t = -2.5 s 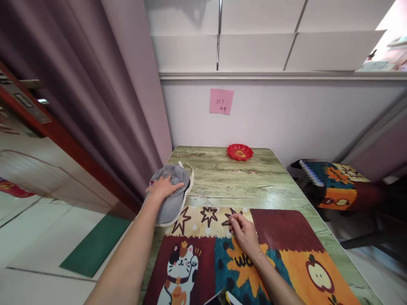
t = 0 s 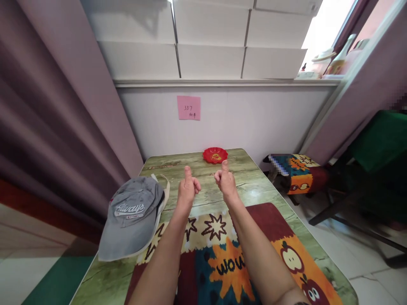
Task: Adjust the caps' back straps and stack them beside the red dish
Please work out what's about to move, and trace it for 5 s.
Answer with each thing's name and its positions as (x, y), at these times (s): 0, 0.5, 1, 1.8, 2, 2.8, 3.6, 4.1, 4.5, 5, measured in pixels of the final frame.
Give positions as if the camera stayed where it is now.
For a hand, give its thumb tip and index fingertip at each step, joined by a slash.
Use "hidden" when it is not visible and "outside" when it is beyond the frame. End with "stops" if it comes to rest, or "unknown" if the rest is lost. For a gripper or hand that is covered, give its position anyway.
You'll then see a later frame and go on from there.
gray cap with white lettering: (133, 215) (133, 215) (133, 215) (133, 215) (139, 216) (152, 207) (215, 202) (219, 201) (214, 197) (206, 198)
left hand: (186, 168)/(200, 189) (190, 165)/(202, 188) (203, 192)/(207, 205) (156, 196)/(154, 192) (136, 198)/(131, 194) (146, 181)/(147, 182) (197, 217)/(198, 220) (211, 195)/(212, 188) (214, 195)/(209, 194) (200, 191)/(198, 186)

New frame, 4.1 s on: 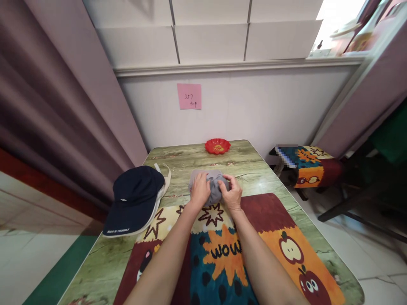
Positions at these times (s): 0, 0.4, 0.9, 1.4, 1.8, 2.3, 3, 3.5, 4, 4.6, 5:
gray cap with white lettering: (212, 186) (210, 184) (199, 183) (195, 179) (193, 175) (194, 178) stops
left hand: (208, 182)/(210, 176) (211, 183)/(207, 182) (196, 178)/(194, 172) (196, 175)/(192, 168) (193, 169)/(186, 165) (197, 171)/(189, 154) (199, 171)/(199, 165) (197, 169)/(196, 165) (198, 170)/(196, 166) (197, 173)/(197, 167) (198, 174)/(198, 169)
right hand: (220, 181)/(224, 177) (215, 185)/(218, 185) (215, 175)/(216, 171) (210, 166)/(210, 164) (216, 158)/(215, 158) (202, 164)/(203, 171) (199, 165)/(201, 170) (204, 162)/(206, 170) (201, 164)/(204, 173) (200, 165)/(203, 173) (201, 165)/(202, 171)

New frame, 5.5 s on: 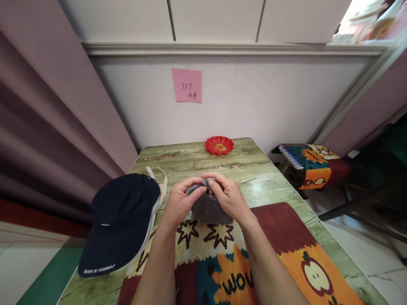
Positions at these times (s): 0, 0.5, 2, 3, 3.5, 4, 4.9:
left hand: (205, 188)/(206, 183) (208, 191)/(208, 184) (208, 192)/(206, 193) (210, 192)/(207, 194) (209, 193)/(205, 195) (206, 188)/(204, 194) (204, 187)/(200, 197)
right hand: (211, 181)/(202, 179) (210, 186)/(210, 188) (212, 183)/(214, 186) (212, 189)/(212, 191) (210, 191)/(211, 193) (212, 194)/(207, 190) (204, 196)/(202, 185)

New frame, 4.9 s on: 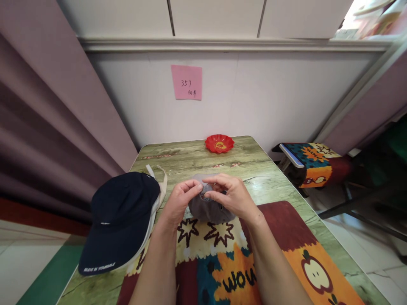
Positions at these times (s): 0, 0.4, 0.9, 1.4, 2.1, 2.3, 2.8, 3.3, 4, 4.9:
left hand: (204, 186)/(200, 196) (205, 185)/(208, 187) (197, 181)/(197, 187) (204, 186)/(204, 191) (206, 185)/(206, 195) (207, 186)/(205, 197) (208, 189)/(207, 196) (203, 186)/(201, 192) (206, 191)/(200, 191) (206, 194)/(203, 185)
right hand: (204, 195)/(202, 183) (208, 190)/(206, 182) (207, 191)/(206, 184) (210, 189)/(211, 198) (211, 185)/(215, 194) (212, 184)/(217, 192) (210, 184)/(214, 193) (211, 186)/(211, 189) (204, 192)/(203, 185) (209, 186)/(207, 179)

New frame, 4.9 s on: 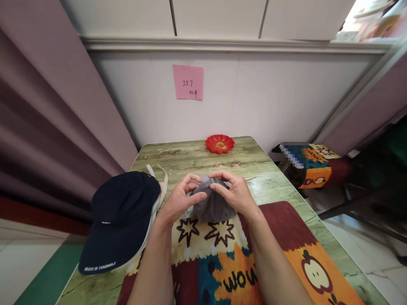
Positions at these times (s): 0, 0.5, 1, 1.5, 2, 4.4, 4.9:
gray cap with white lettering: (211, 202) (208, 197) (208, 202) (204, 201) (208, 201) (209, 190) (258, 145)
left hand: (207, 193)/(204, 185) (196, 181)/(197, 184) (194, 189)/(193, 191) (186, 183)/(186, 181) (185, 180)/(188, 182) unknown
right hand: (210, 185)/(208, 179) (218, 200)/(222, 193) (224, 184)/(232, 188) (228, 208)/(224, 196) (227, 177)/(226, 178) (236, 185)/(234, 181) (274, 158)/(275, 158)

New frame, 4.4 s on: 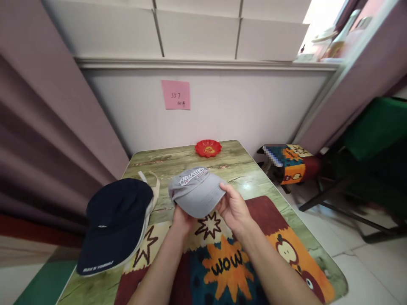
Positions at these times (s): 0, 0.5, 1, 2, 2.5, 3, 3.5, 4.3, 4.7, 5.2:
gray cap with white lettering: (196, 190) (239, 149) (244, 172) (245, 175) stops
navy blue cap: (117, 223) (117, 223) (117, 223) (117, 223) (119, 223) (113, 225) (90, 217) (187, 215) (186, 234) (188, 240)
right hand: (218, 184)/(217, 181) (252, 160)/(253, 160) (255, 185)/(260, 185) (257, 198)/(259, 197) (229, 201)/(228, 199) (229, 198)/(227, 196) (207, 209)/(205, 210) (204, 183)/(200, 178) (205, 190)/(198, 188) (218, 194)/(214, 202)

